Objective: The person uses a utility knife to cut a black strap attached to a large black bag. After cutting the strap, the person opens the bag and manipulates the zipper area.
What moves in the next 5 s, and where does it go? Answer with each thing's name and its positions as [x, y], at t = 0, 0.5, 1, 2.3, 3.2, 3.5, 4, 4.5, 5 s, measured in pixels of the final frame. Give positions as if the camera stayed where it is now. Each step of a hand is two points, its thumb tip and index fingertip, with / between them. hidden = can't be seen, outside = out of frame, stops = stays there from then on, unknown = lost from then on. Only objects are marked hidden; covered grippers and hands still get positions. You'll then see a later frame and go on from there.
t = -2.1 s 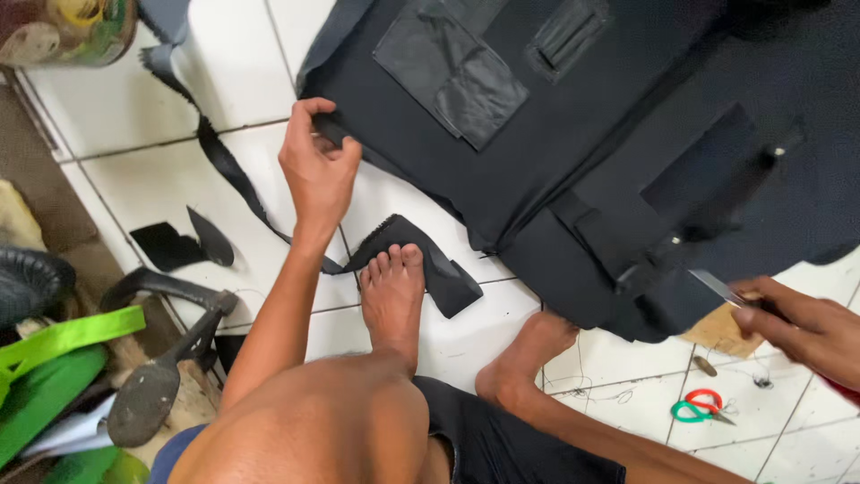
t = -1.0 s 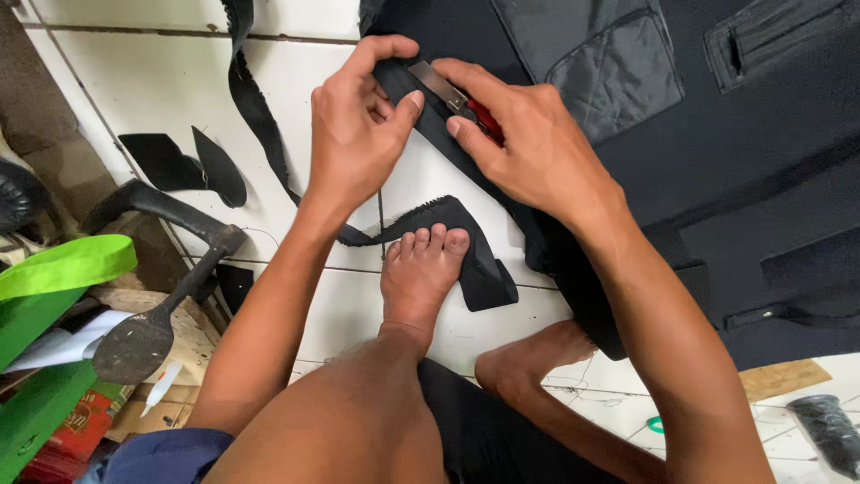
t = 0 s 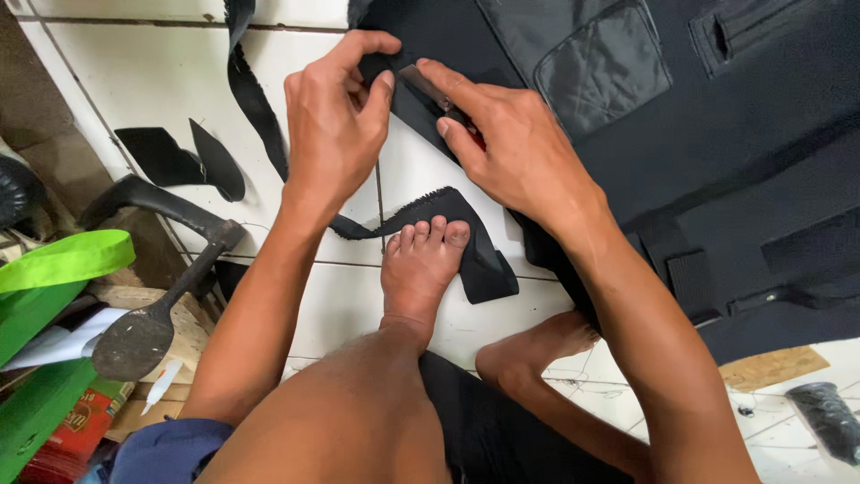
red utility knife: [453, 112] [446, 120] [443, 124] [444, 135] [459, 146] [447, 140] [447, 144] [456, 71] [435, 63]
large black bag: [658, 155] [657, 163] [656, 167] [653, 168] [656, 168] [657, 170] [656, 172] [665, 170] [653, 166]
left hand: [385, 77]/[398, 53] [374, 88]/[400, 62] [372, 92]/[398, 66] [367, 97]/[395, 70] [373, 108]/[395, 78] [375, 107]/[394, 76] [375, 107]/[393, 79] [383, 108]/[381, 59] [375, 128]/[387, 110]
right hand: [450, 123]/[420, 63] [445, 131]/[418, 73] [440, 137]/[413, 77] [448, 149]/[417, 88] [446, 148]/[416, 92] [441, 146]/[411, 94] [447, 153]/[415, 96] [416, 95]/[459, 12] [399, 97]/[443, 21]

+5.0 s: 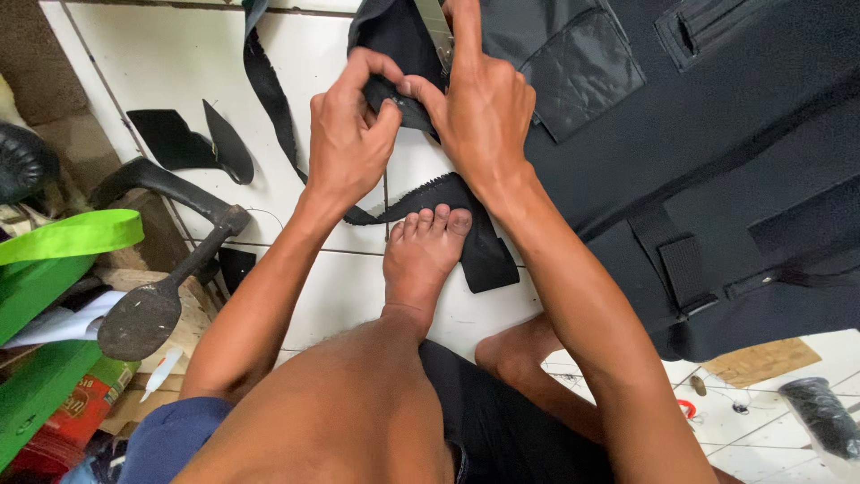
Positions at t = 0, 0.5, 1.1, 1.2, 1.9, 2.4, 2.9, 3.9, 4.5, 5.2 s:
red utility knife: [442, 47] [448, 65] [460, 84] [473, 89] [443, 139] [435, 144] [442, 148] [447, 156] [452, 159] [468, 164]
large black bag: [652, 145] [652, 152] [654, 158] [652, 156] [652, 158] [651, 161] stops
left hand: [384, 108]/[396, 90] [382, 98]/[393, 101] [377, 112]/[389, 127] [370, 113]/[389, 126] [367, 117]/[384, 126] [370, 123]/[391, 120] [373, 126]/[397, 136] [371, 127]/[379, 148] [363, 134]/[395, 146] [385, 143]/[399, 151]
right hand: [407, 81]/[452, 5] [412, 97]/[449, 34] [434, 96]/[463, 61] [461, 98]/[462, 80] [442, 156]/[434, 118] [434, 161]/[425, 121] [443, 161]/[434, 122] [449, 173]/[441, 131] [446, 169]/[440, 129] [461, 179]/[453, 145]

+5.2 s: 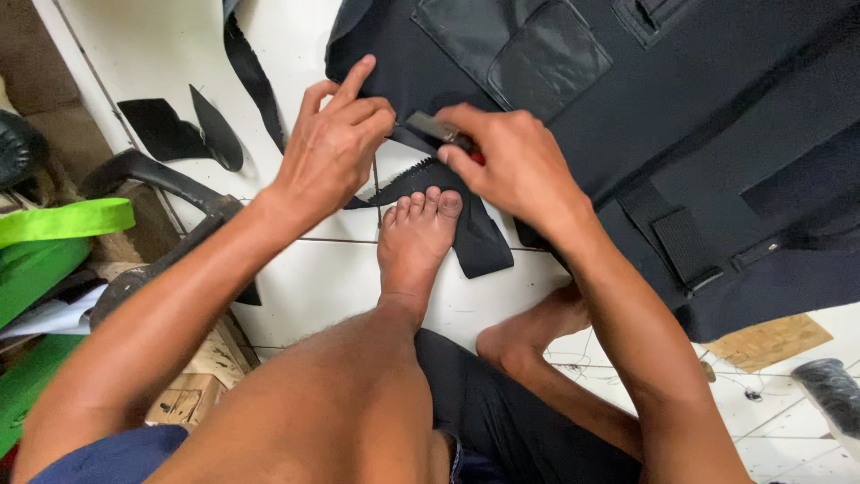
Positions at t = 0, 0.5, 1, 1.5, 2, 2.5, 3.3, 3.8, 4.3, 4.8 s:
red utility knife: [454, 138] [431, 92] [437, 84] [447, 139] [424, 151] [438, 152] [439, 160] [433, 163] [439, 167] [457, 119]
left hand: [370, 120]/[384, 128] [380, 126]/[384, 136] [361, 138]/[374, 146] [379, 146]/[378, 159] [378, 152]/[383, 159] [391, 143]/[394, 160] [395, 166]/[386, 174] [394, 170]/[388, 176] [390, 175]/[392, 178] [390, 142]/[399, 150]
right hand: [447, 154]/[438, 121] [397, 119]/[443, 63] [394, 110]/[445, 59] [450, 158]/[439, 129] [426, 169]/[413, 136] [439, 168]/[434, 138] [443, 176]/[436, 155] [438, 184]/[433, 157] [443, 186]/[443, 169] [423, 131]/[462, 108]

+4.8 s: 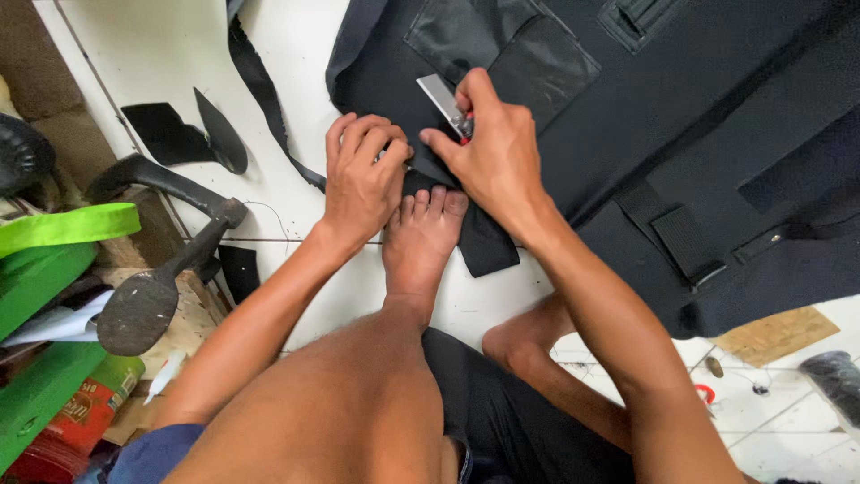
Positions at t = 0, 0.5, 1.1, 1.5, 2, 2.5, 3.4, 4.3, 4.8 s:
red utility knife: [461, 124] [455, 99] [472, 89] [488, 135] [456, 155] [468, 158] [466, 158] [467, 125] [475, 172]
left hand: [394, 148]/[403, 155] [397, 154]/[407, 165] [401, 154]/[411, 159] [402, 155]/[409, 162] [407, 161]/[406, 166] [402, 162]/[412, 169] [419, 177]/[413, 179] [410, 178]/[408, 189] [420, 186]/[415, 192]
right hand: [427, 136]/[465, 112] [415, 117]/[467, 85] [441, 87]/[478, 90] [485, 153]/[489, 127] [446, 171]/[454, 148] [462, 171]/[462, 151] [464, 172]/[468, 158] [431, 129]/[472, 130] [478, 189]/[493, 180]

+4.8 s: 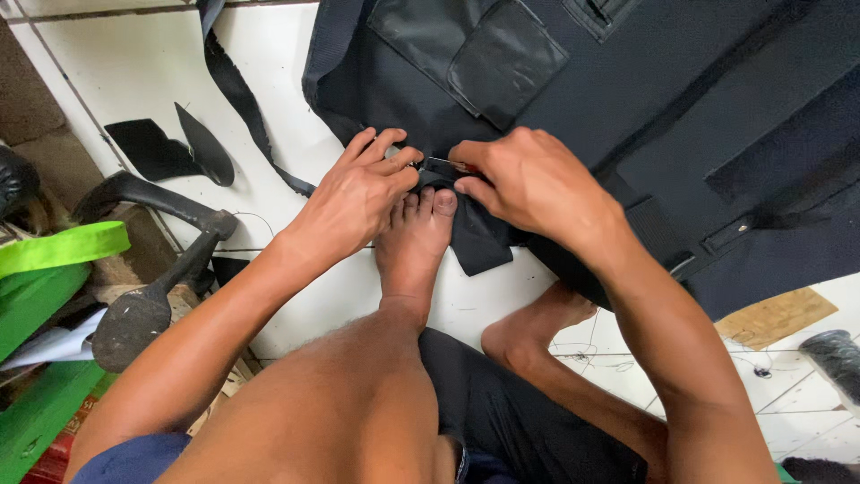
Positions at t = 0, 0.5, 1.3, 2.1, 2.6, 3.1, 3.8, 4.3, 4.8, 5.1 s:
red utility knife: [460, 168] [443, 172] [447, 177] [459, 89] [458, 76] [464, 82] [450, 133] [452, 141] [450, 143] [448, 148]
large black bag: [605, 118] [602, 120] [600, 122] [594, 108] [597, 100] [592, 99] stops
left hand: [407, 184]/[402, 191] [405, 184]/[405, 192] [404, 194]/[402, 202] [401, 146]/[412, 123] [401, 134]/[407, 137] [376, 132]/[388, 147] [372, 136]/[385, 150] [372, 144]/[389, 152] [394, 160]/[396, 165] [392, 161]/[394, 166]
right hand: [464, 185]/[478, 176] [454, 190]/[449, 174] [454, 196]/[453, 181] [421, 106]/[472, 86] [418, 106]/[471, 81] [442, 90]/[468, 75] [446, 143]/[439, 125] [449, 153]/[443, 135] [449, 157]/[447, 146] [449, 160]/[447, 150]

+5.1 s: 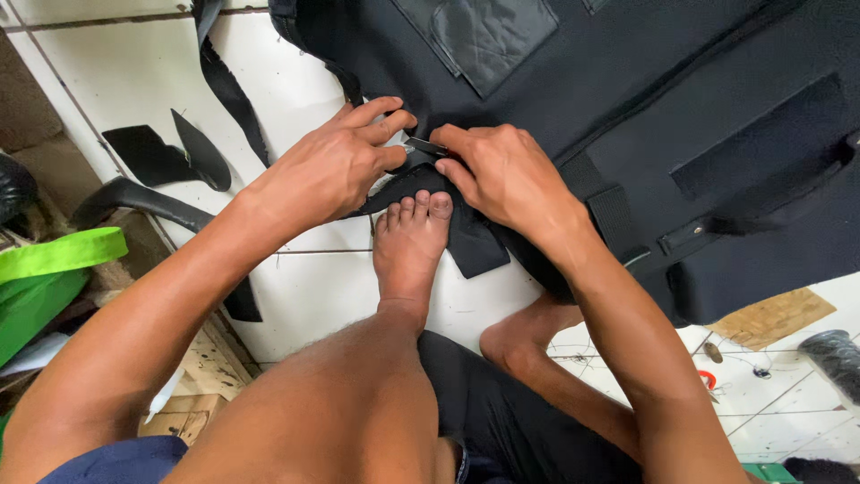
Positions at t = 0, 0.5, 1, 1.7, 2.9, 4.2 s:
red utility knife: [442, 152] [448, 162] [497, 125] [470, 56] [450, 127] [456, 137]
large black bag: [578, 105] [576, 108] [575, 107] [585, 87] [582, 94] [579, 96]
left hand: [387, 166]/[390, 170] [376, 174]/[385, 179] [394, 188]/[385, 170] [402, 128]/[416, 132] [412, 125]/[404, 135] [399, 137]/[397, 144]
right hand: [443, 165]/[441, 154] [452, 177]/[449, 156] [476, 143]/[496, 138] [419, 99]/[479, 55] [448, 142]/[442, 120] [455, 150]/[451, 133]

